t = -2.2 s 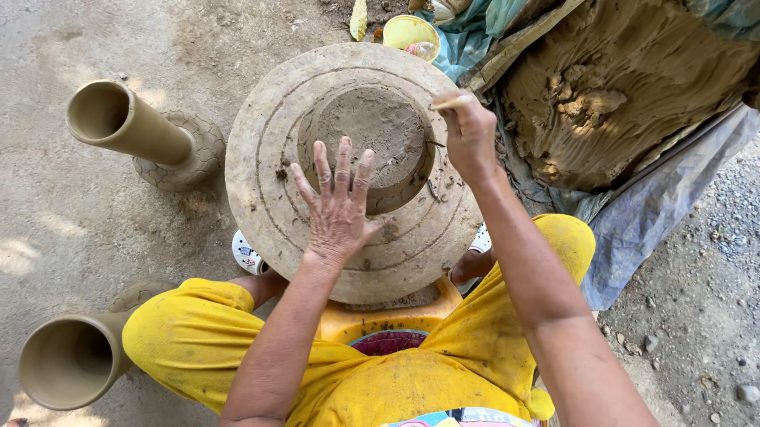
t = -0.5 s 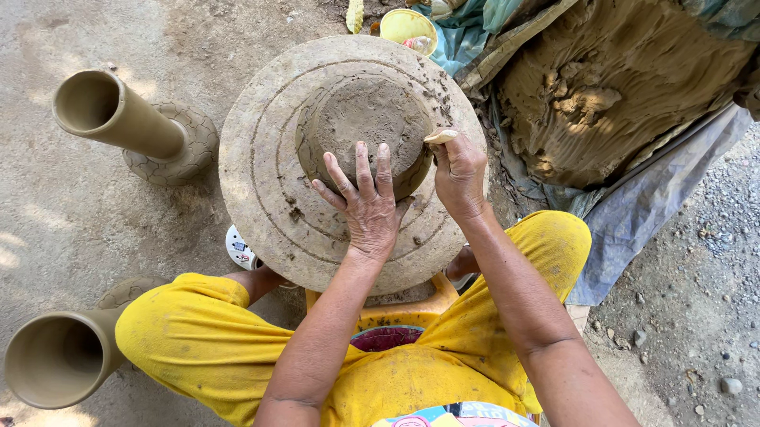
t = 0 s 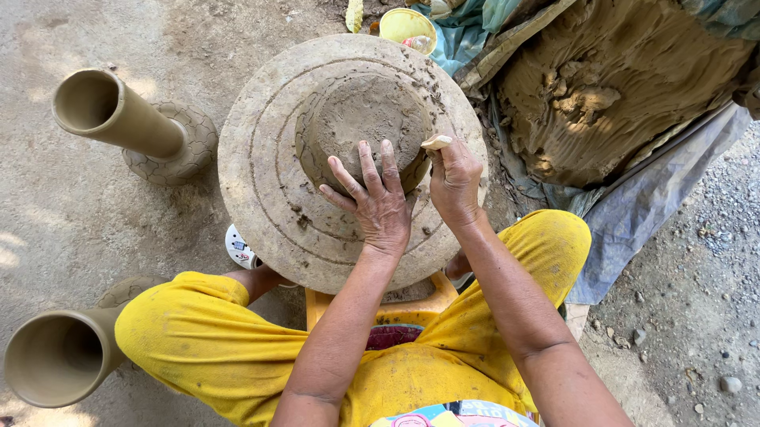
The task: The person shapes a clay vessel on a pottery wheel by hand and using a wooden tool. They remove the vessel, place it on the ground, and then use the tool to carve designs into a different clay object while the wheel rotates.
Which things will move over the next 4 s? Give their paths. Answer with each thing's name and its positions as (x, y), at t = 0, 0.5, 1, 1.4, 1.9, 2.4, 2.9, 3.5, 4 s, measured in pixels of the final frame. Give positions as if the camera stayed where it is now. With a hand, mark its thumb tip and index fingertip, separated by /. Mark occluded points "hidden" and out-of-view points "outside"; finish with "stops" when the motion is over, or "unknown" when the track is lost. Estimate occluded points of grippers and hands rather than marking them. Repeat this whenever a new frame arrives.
flat wooden tool: (436, 144) (428, 151) (503, 127) (503, 126) (466, 98) (461, 113) (447, 124) (444, 142) (433, 158)
wide flat-based clay vessel: (363, 138) (363, 137) (368, 144) (371, 141) (372, 148) (373, 153) (370, 152) (367, 148) (368, 146)
round pottery wheel: (351, 166) (353, 166) (355, 176) (360, 171) (362, 177) (362, 184) (359, 185) stops
left hand: (395, 179)/(385, 144) (407, 164)/(393, 137) (276, 219)/(234, 199) (287, 231)/(242, 205) (359, 204)/(319, 146) (373, 228)/(366, 156) (386, 226)/(365, 159) (392, 222)/(366, 157) (400, 216)/(368, 158)
right hand: (433, 147)/(429, 142) (432, 155)/(427, 149) (471, 141)/(475, 133) (463, 144)/(470, 138) (448, 148)/(453, 132) (443, 130)/(437, 125) (437, 133)/(438, 126) (438, 149)/(436, 146) (430, 163)/(430, 164)

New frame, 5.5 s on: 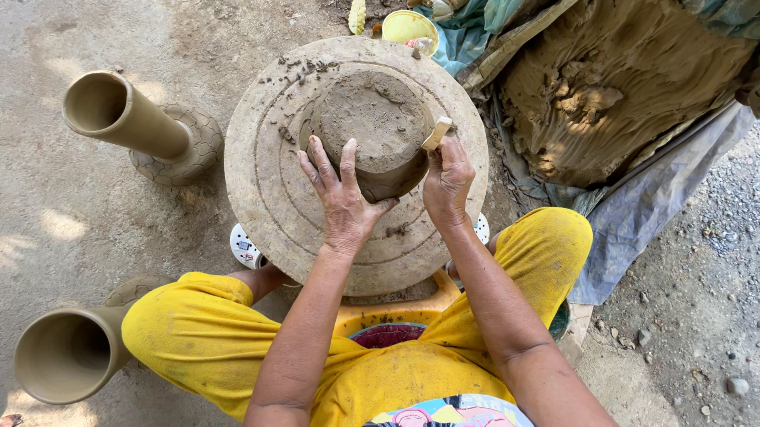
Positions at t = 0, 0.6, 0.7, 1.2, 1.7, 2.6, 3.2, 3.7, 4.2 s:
flat wooden tool: (437, 133) (460, 127) (459, 112) (442, 116) (439, 126) (466, 110) (440, 105) (435, 119) (464, 109)
left hand: (398, 205)/(353, 142) (402, 202)/(341, 146) (388, 205)/(326, 134) (387, 211)/(332, 134) (398, 200)/(334, 139) (390, 198)/(314, 135) (388, 207)/(331, 127) unknown
right hand: (429, 146)/(430, 143) (444, 139)/(439, 140) (450, 126)/(445, 125) (436, 134)/(435, 125) (432, 141)/(433, 141) (456, 125)/(452, 122) (435, 123)/(433, 119) (431, 134)/(429, 133) (447, 128)/(442, 129)

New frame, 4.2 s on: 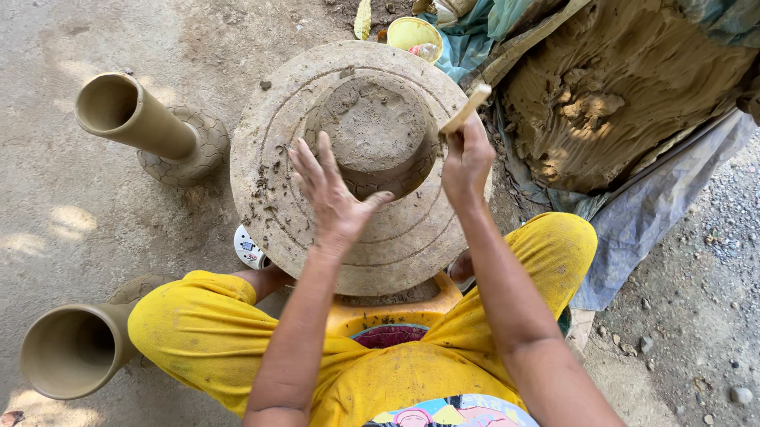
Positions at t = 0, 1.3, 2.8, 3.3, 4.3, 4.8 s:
flat wooden tool: (464, 110) (453, 206) (460, 100) (444, 104) stops
left hand: (393, 200)/(318, 134) (415, 241)/(412, 214) (296, 210)/(263, 215) (301, 217)/(271, 201) (409, 195)/(395, 148) (415, 188)/(396, 142)
right hand: (448, 129)/(443, 130) (427, 222)/(426, 218) (439, 109)/(439, 100) (433, 112)/(433, 106) (435, 114)/(433, 107) (435, 118)/(435, 111)

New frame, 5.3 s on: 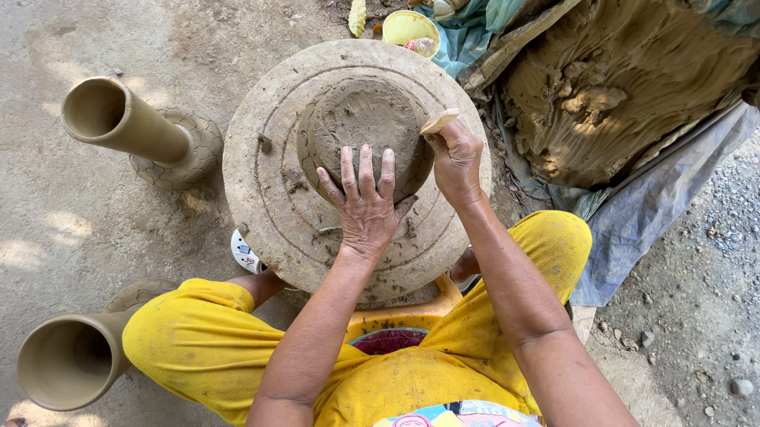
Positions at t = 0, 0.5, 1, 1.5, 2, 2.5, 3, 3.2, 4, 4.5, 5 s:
flat wooden tool: (438, 122) (435, 126) (433, 126) (431, 129) (432, 130) (435, 130) (433, 137) (431, 139) (441, 133) (441, 136) (442, 125)
left hand: (417, 197)/(389, 153) (422, 186)/(390, 148) (396, 209)/(362, 151) (406, 186)/(355, 141) (414, 172)/(354, 139) (386, 219)/(374, 158) (401, 205)/(371, 152) (405, 200)/(373, 150) (396, 205)/(332, 142) (404, 195)/(334, 148) (380, 198)/(309, 145)
right hand: (427, 133)/(425, 128) (427, 137)/(425, 131) (423, 136)/(421, 130) (424, 140)/(424, 132) (423, 142)/(425, 134) (427, 144)/(427, 134) (424, 152)/(427, 143) (424, 153)/(426, 145) (428, 146)/(431, 140) stops

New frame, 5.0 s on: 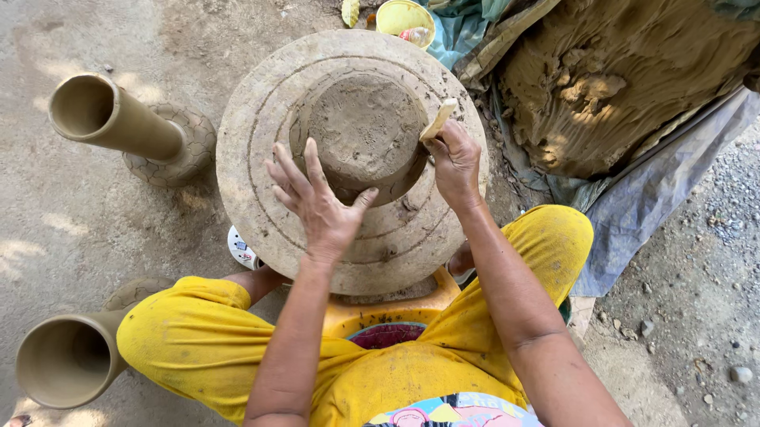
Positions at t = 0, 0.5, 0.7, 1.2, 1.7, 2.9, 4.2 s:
flat wooden tool: (438, 120) (436, 137) (434, 140) (432, 142) (430, 140) (423, 129) (425, 119)
left hand: (377, 195)/(303, 143) (391, 191)/(329, 143) (394, 191)/(331, 149) (408, 185)/(337, 157) (413, 198)/(329, 168) (395, 191)/(314, 153) (379, 192)/(302, 145)
right hand: (428, 139)/(422, 136) (425, 152)/(427, 146) (424, 154)/(428, 147) (424, 157)/(425, 148) (424, 156)/(423, 148) (419, 151)/(421, 145) (416, 142)/(420, 141)

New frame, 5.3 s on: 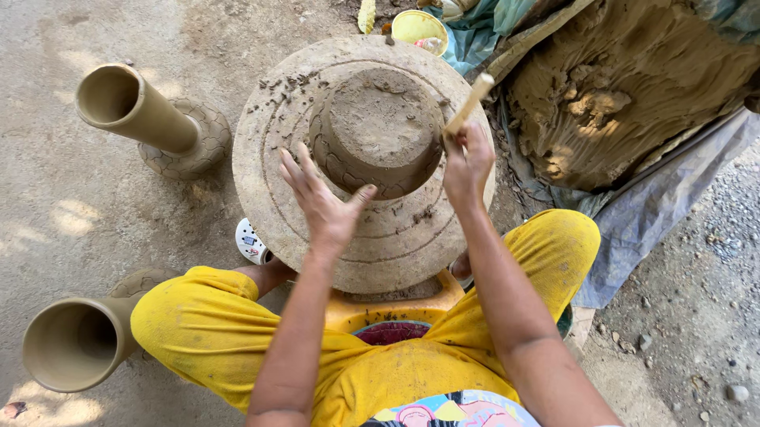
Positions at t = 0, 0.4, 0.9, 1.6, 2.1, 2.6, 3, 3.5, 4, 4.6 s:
flat wooden tool: (468, 106) (447, 100) (435, 127) (441, 194) (458, 303) (472, 263) (456, 134) (433, 111) (439, 111) (402, 139)
wide flat-based clay vessel: (376, 133) (375, 127) (373, 125) (372, 117) (372, 117) (372, 117) (376, 122) (373, 140) stops
left hand: (377, 187)/(290, 145) (381, 188)/(309, 135) (391, 185)/(314, 144) (411, 238)/(397, 208) (404, 278)/(414, 258) (323, 219)/(311, 214) (342, 256)/(320, 235) (347, 263)/(332, 252) (362, 271)/(340, 247) (374, 289)/(365, 259)
right hand: (449, 129)/(449, 132) (436, 128)/(438, 131) (423, 150)/(429, 152) (417, 220)/(416, 214) (436, 269)/(417, 265) (472, 259)/(466, 252) (461, 149)/(456, 136) (443, 115)/(445, 115) (450, 111)/(446, 107) (422, 146)/(420, 151)

